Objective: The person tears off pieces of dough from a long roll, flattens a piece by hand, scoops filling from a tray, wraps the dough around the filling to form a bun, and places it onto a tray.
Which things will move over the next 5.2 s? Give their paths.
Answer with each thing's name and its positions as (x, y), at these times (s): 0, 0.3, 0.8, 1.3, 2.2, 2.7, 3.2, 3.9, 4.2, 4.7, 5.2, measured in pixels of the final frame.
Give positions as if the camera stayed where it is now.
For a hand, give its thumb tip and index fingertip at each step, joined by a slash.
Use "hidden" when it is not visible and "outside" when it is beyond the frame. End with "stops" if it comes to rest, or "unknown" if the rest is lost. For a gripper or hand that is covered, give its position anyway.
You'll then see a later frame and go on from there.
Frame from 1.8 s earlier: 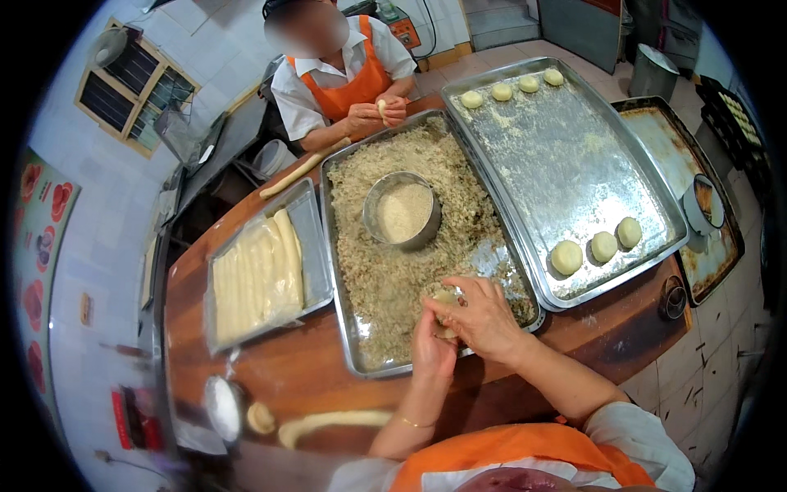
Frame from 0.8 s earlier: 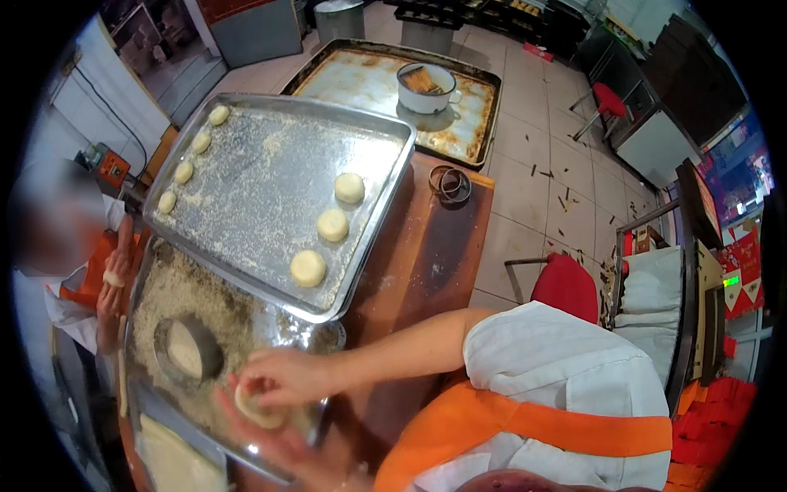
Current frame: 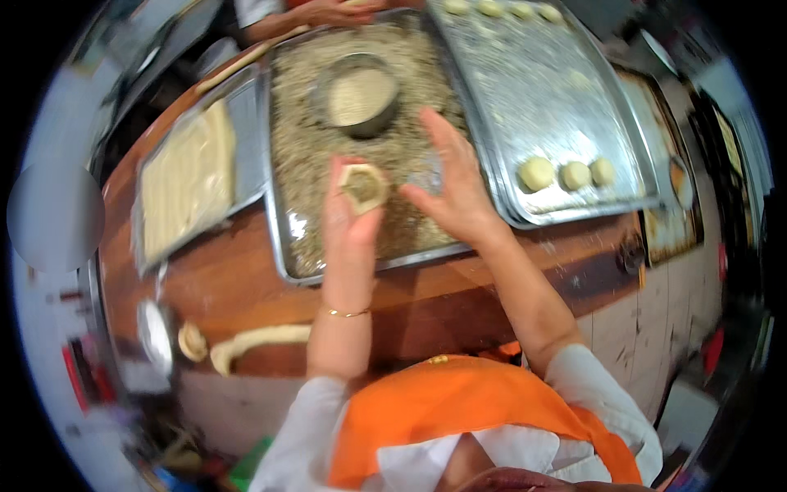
round filled dough bun: (363, 187) (369, 181) (344, 171) (353, 199) (357, 193) (375, 204) (381, 206) (377, 234) (365, 259) (375, 337) (389, 362)
clump of filling: (363, 188) (356, 182) (344, 172) (353, 199) hidden hidden hidden hidden hidden hidden hidden
left hand: (333, 162)/(345, 165) (334, 156)/(354, 157) (314, 171)/(336, 154) (326, 179)/(336, 176) (339, 174)/(352, 177) (344, 185)/(364, 176) (349, 192)/(373, 187) (356, 212)/(370, 211) (332, 231)/(361, 215) (339, 316)/(371, 283) (346, 335)/(392, 320)
right hand: (408, 183)/(418, 119) (353, 195)/(348, 137) (391, 190)/(389, 139) (345, 181)/(333, 148) (353, 202)/(348, 157) (368, 200)/(361, 153) (376, 214)/(365, 176) (368, 244)/(347, 201) (360, 300)/(332, 225) (343, 383)/(321, 305) (361, 398)/(342, 337)

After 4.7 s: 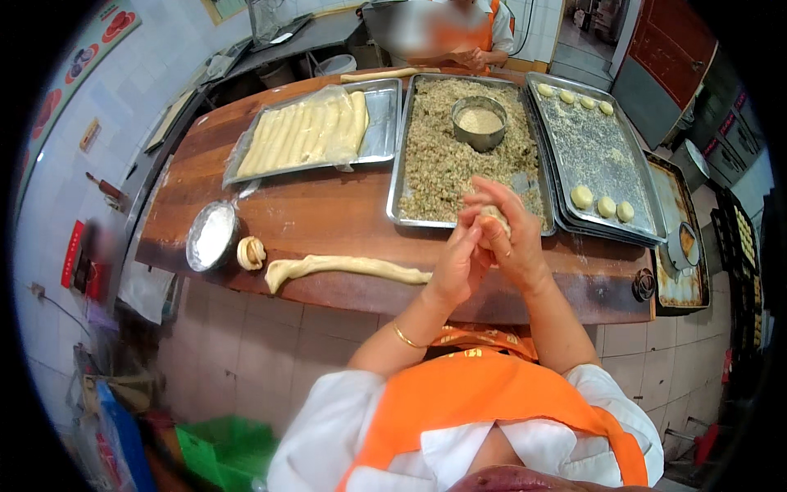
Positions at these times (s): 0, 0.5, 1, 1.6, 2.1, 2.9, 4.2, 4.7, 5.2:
round filled dough bun: (493, 224) (504, 234) (517, 245) (513, 246) (507, 252) (515, 247) (513, 249) (501, 258) (482, 252)
left hand: (467, 213)/(490, 204) (478, 213)/(504, 220) (497, 225)/(518, 240) (493, 229)/(511, 231) (494, 232)/(507, 236) (506, 238)/(511, 234) (520, 259)/(510, 228) (492, 239)/(500, 238) (471, 235)/(488, 230)
right hand: (480, 225)/(476, 182) (495, 230)/(488, 197) (509, 232)/(488, 221) (505, 238)/(478, 219) (508, 239)/(480, 235) (531, 229)/(491, 219) (536, 221)/(491, 225) (495, 235)/(498, 234) (502, 243)/(505, 241)

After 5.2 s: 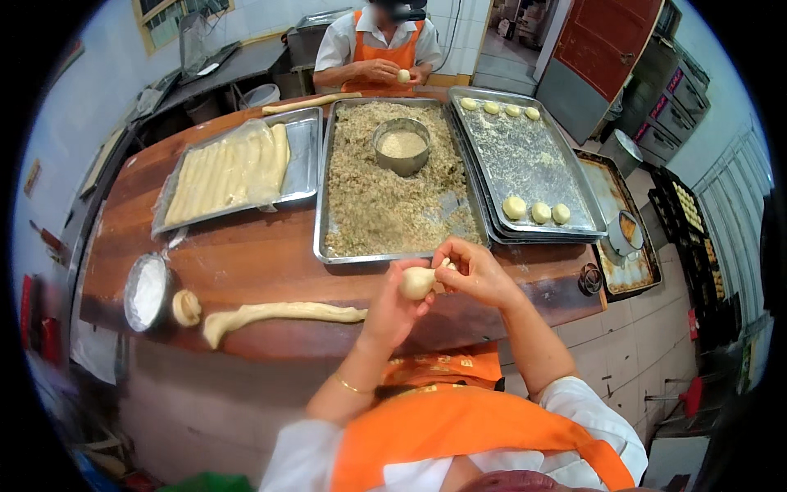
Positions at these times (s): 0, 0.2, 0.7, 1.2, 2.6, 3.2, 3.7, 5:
round filled dough bun: (417, 283) (416, 280) (403, 280) (403, 281) (421, 308) (415, 310) (410, 311) (425, 292)
small dough scrap: (445, 264) (447, 265) (432, 268) (434, 270) (448, 301) stops
left hand: (403, 268)/(419, 260) (410, 276)/(420, 262) (383, 268)/(404, 265) (371, 260)/(405, 265) (427, 313)/(425, 288) (445, 294)/(447, 263) (432, 277)/(434, 260) (407, 269)/(429, 272)
right hand: (436, 272)/(439, 268) (438, 271)/(438, 268) (424, 278)/(422, 268) (425, 277)/(422, 267) (456, 304)/(444, 286) (496, 293)/(491, 281) (497, 290)/(492, 286) (435, 306)/(442, 276)

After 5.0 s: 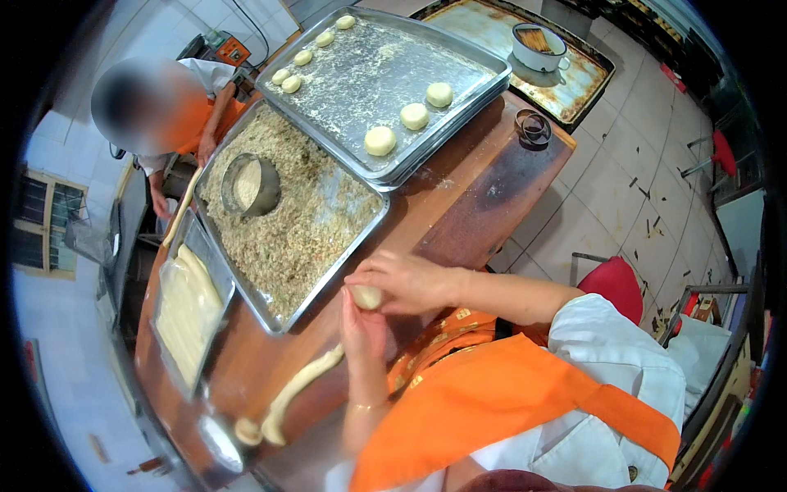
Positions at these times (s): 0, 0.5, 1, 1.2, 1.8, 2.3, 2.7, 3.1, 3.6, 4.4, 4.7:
round filled dough bun: (366, 295) (446, 78) (465, 77) stops
flat torn dough piece: hidden hidden hidden hidden hidden hidden hidden (320, 368) (359, 335) (361, 330) (369, 323)
left hand: (335, 290)/(359, 270) (358, 261)/(365, 241) (328, 302)/(335, 286) (318, 329)/(320, 314) (327, 363)/(313, 352) (323, 362)/(316, 356) (328, 355)/(323, 347) (340, 353)/(324, 342) (349, 335)/(326, 321) (355, 324)/(348, 320) (298, 394)/(273, 392)
right hand: (382, 304)/(359, 281) (447, 97)/(449, 67) (462, 78)/(449, 62) (427, 71)/(418, 59) (339, 354)/(324, 344) (331, 366)/(320, 354) (329, 353)/(325, 343) (333, 358)/(332, 361) (367, 323)/(359, 303) (373, 314)/(363, 303) (342, 361)/(316, 348)

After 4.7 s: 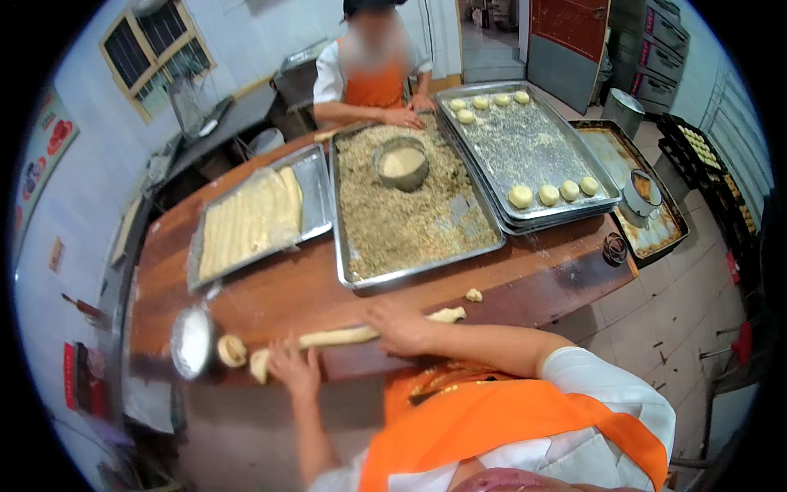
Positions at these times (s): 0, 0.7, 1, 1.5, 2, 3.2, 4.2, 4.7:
long dough roll: (322, 338) (349, 318) (359, 316) (342, 326) (348, 325) stops
left hand: (310, 351)/(290, 333) (323, 336)/(307, 323) (311, 347)/(304, 325) (379, 331)/(369, 301) (414, 320)/(417, 297) (434, 308)/(427, 295) (446, 318)/(449, 307) (430, 304)/(434, 296)
right hand: (380, 344)/(366, 319) (376, 308)/(378, 310) (414, 322)/(406, 307) (419, 317)/(415, 303) (419, 318)/(417, 300) (470, 281)/(464, 276) (473, 293)/(465, 285) (460, 309)/(450, 299)

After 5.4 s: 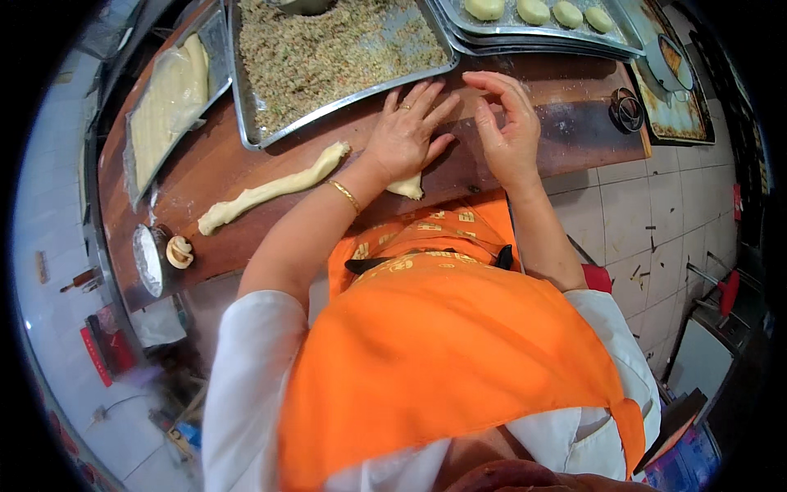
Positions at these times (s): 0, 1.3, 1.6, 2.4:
flat torn dough piece: (406, 183) (406, 171) (379, 152) (360, 141)
left hand: (451, 139)/(456, 99) (404, 169)/(403, 160) (367, 143)/(379, 121) (349, 134)/(358, 113)
right hand: (481, 102)/(473, 82) (329, 92)/(319, 72) (332, 89)/(333, 76) (358, 8)/(364, 32)

